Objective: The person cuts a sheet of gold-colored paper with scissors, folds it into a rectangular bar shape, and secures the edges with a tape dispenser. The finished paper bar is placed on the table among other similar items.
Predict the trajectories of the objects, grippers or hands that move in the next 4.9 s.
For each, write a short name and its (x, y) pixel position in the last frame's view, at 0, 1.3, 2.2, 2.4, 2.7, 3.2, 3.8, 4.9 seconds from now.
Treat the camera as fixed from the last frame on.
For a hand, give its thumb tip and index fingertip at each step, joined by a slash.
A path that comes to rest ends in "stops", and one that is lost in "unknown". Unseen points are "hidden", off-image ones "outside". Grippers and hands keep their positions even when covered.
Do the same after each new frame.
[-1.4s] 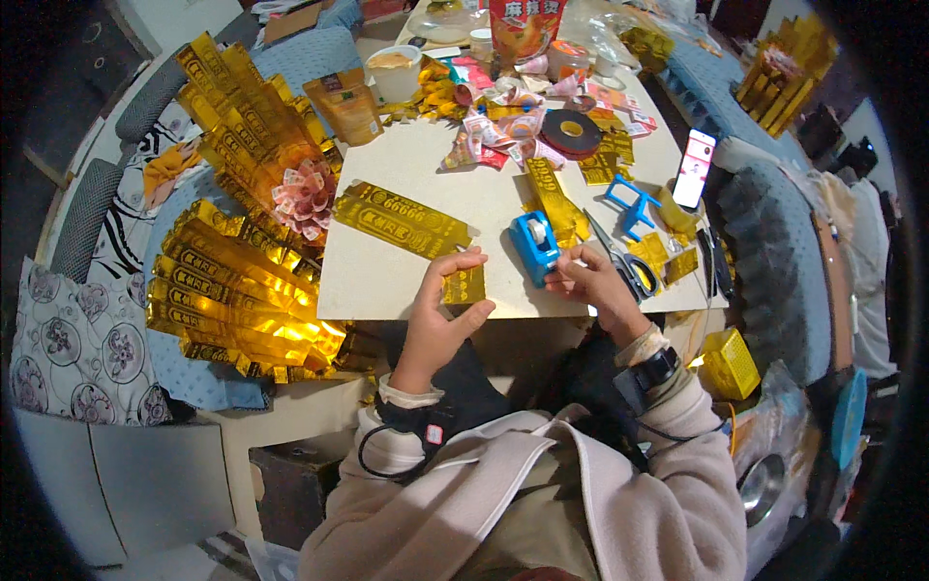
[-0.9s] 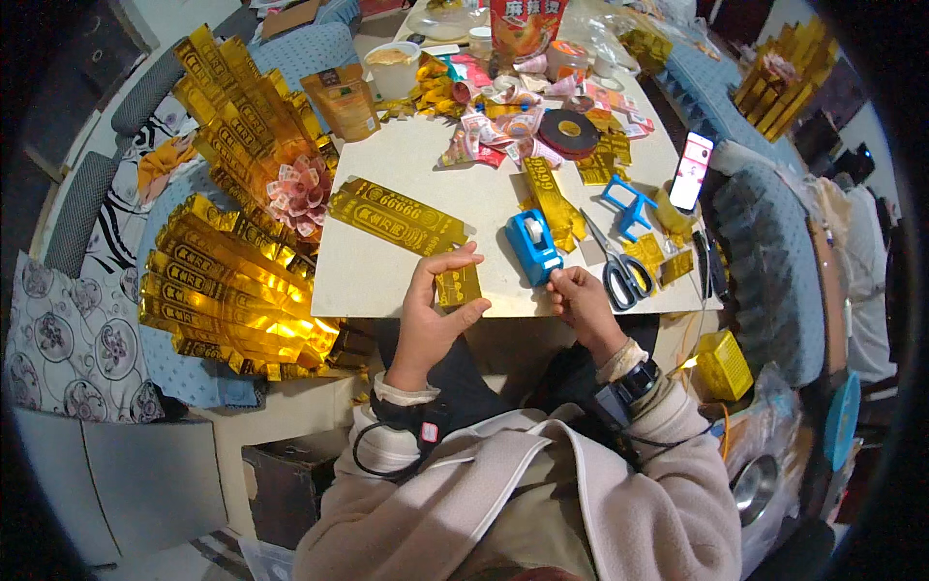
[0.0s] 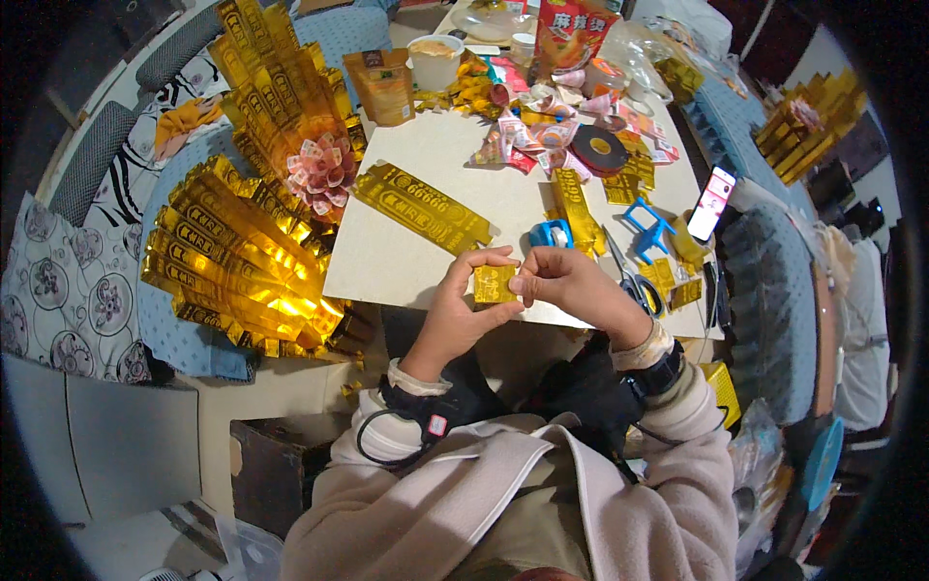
gold paper bar: (495, 285) (507, 161) (505, 180) stops
gold paper bar: (573, 208) (561, 193) (483, 310) (474, 292) (485, 279) (497, 276) (512, 277) (516, 282)
small gold paper square: hidden hidden hidden hidden hidden hidden (532, 259) (520, 276)
left hand: (519, 307)/(501, 261) (417, 250)/(418, 230) (483, 297)/(475, 248) (482, 291)/(458, 248) (498, 279)/(475, 239) (513, 277)/(491, 236) (526, 292)/(508, 243) (530, 297)/(515, 253)
right hand: (508, 282)/(519, 289) (531, 203)/(562, 182) (499, 338)/(497, 298) (578, 306)/(575, 295) (606, 290)/(610, 263) (587, 333)/(586, 312) (546, 259)/(541, 239) (531, 295)/(529, 249)

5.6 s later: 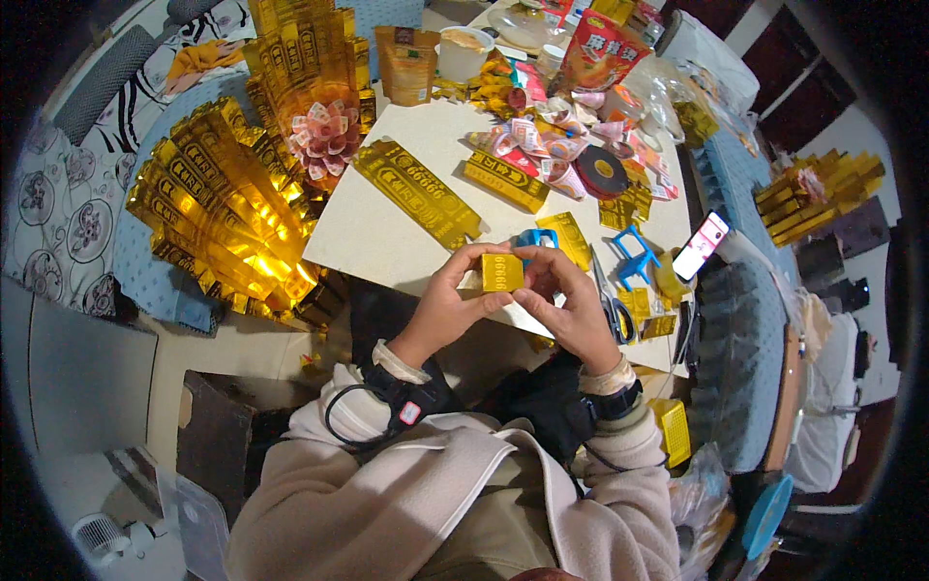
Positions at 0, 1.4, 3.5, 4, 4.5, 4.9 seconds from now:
right hand: (516, 295)/(520, 258) (514, 300)/(516, 257) (530, 292)/(528, 300) (529, 274)/(534, 286) (519, 261)/(526, 271) (515, 260)/(522, 275)

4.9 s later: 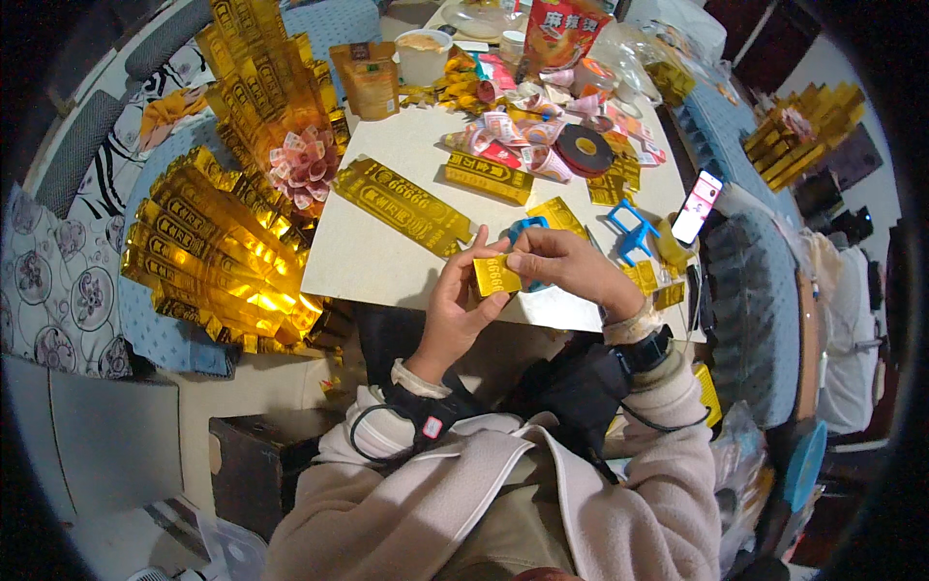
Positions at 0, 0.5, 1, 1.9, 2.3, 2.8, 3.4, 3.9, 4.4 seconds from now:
right hand: (508, 259)/(519, 271) (510, 257)/(498, 256) (512, 263)/(508, 263) (567, 259)/(564, 270) (564, 273)/(565, 286) (549, 283)/(551, 281) (511, 294)/(526, 247) (513, 293)/(526, 252) (527, 287)/(539, 264)

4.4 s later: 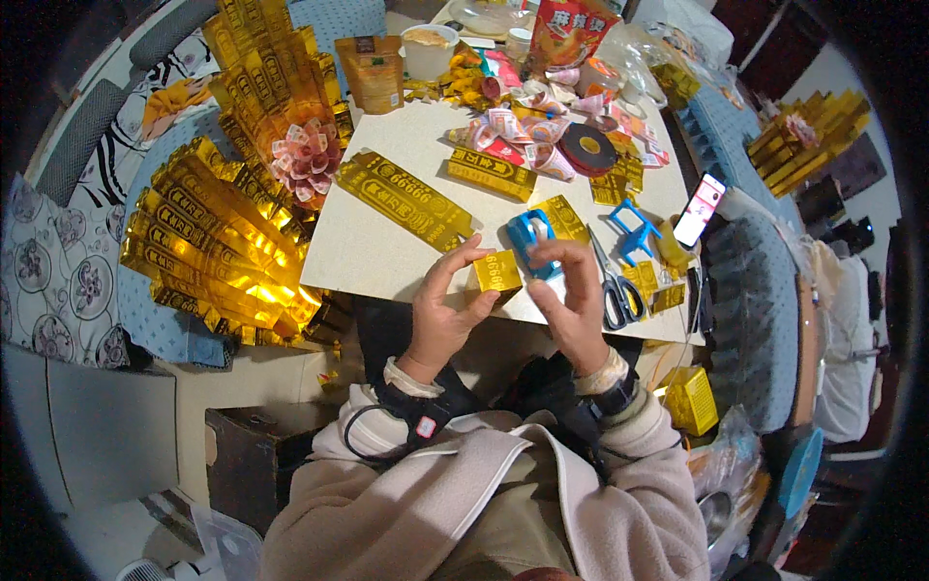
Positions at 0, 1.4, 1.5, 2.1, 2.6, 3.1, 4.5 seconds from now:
left hand: (496, 291)/(480, 251) (502, 290)/(484, 252) (503, 292)/(484, 253) (501, 291)/(482, 252) (509, 293)/(482, 256) (486, 283)/(461, 238) (509, 289)/(480, 239)
right hand: (528, 284)/(540, 261) (520, 287)/(523, 302) (521, 283)/(528, 303) (513, 298)/(529, 277) (493, 309)/(530, 250) (507, 288)/(519, 223) (512, 282)/(511, 238)

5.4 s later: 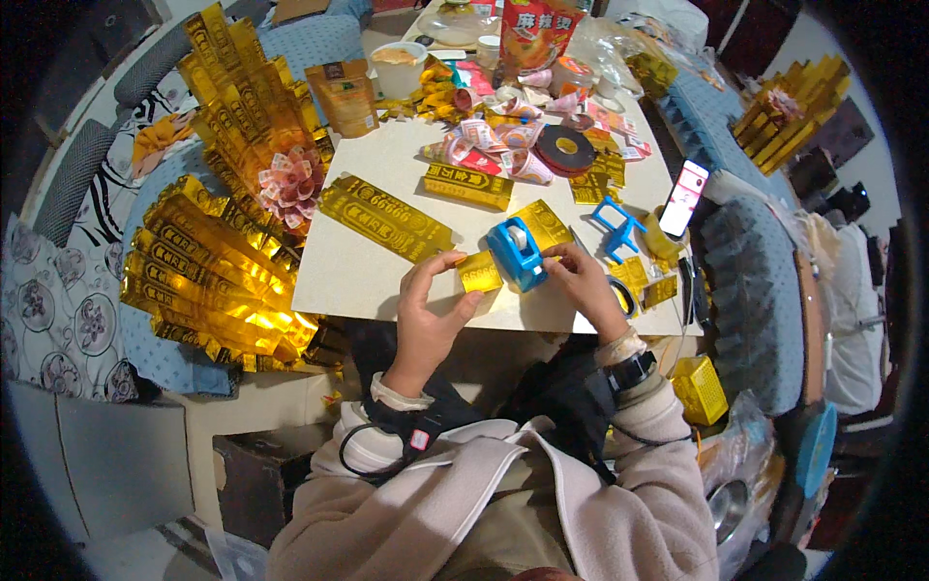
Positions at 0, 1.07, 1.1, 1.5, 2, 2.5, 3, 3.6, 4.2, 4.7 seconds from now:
right hand: (546, 264)/(547, 258) (540, 256)/(539, 263) (542, 256)/(540, 263) (553, 273)/(551, 279) (542, 277)/(543, 287) (544, 270)/(542, 282) (543, 273)/(543, 285) (532, 281)/(532, 296) (499, 284)/(509, 239) (521, 290)/(519, 286)

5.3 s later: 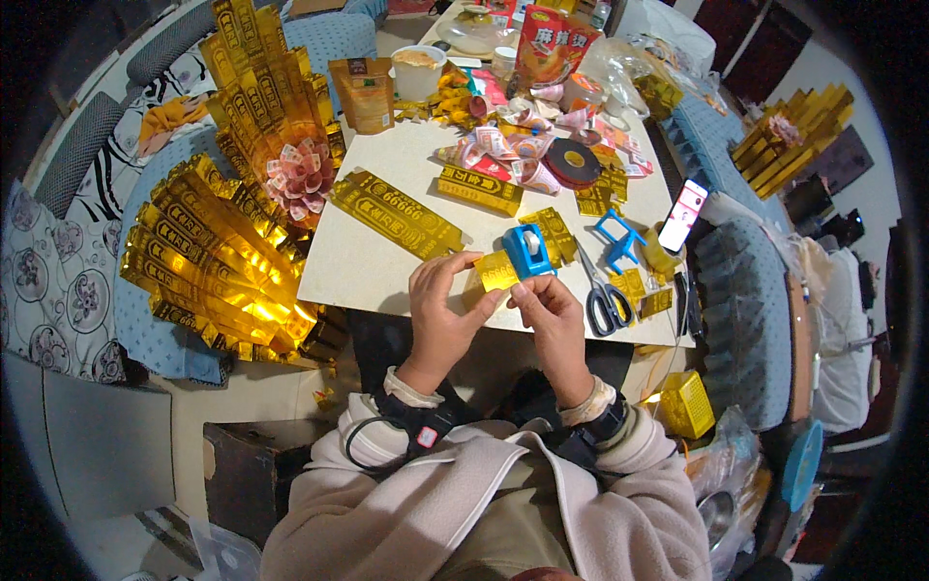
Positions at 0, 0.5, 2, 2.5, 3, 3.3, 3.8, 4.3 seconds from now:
right hand: (518, 285)/(515, 292) (514, 282)/(520, 293) (547, 275)/(552, 262) (549, 266)/(546, 269) (553, 278)/(551, 287) (547, 280)/(545, 288) (542, 290)/(538, 294) (512, 290)/(513, 296)

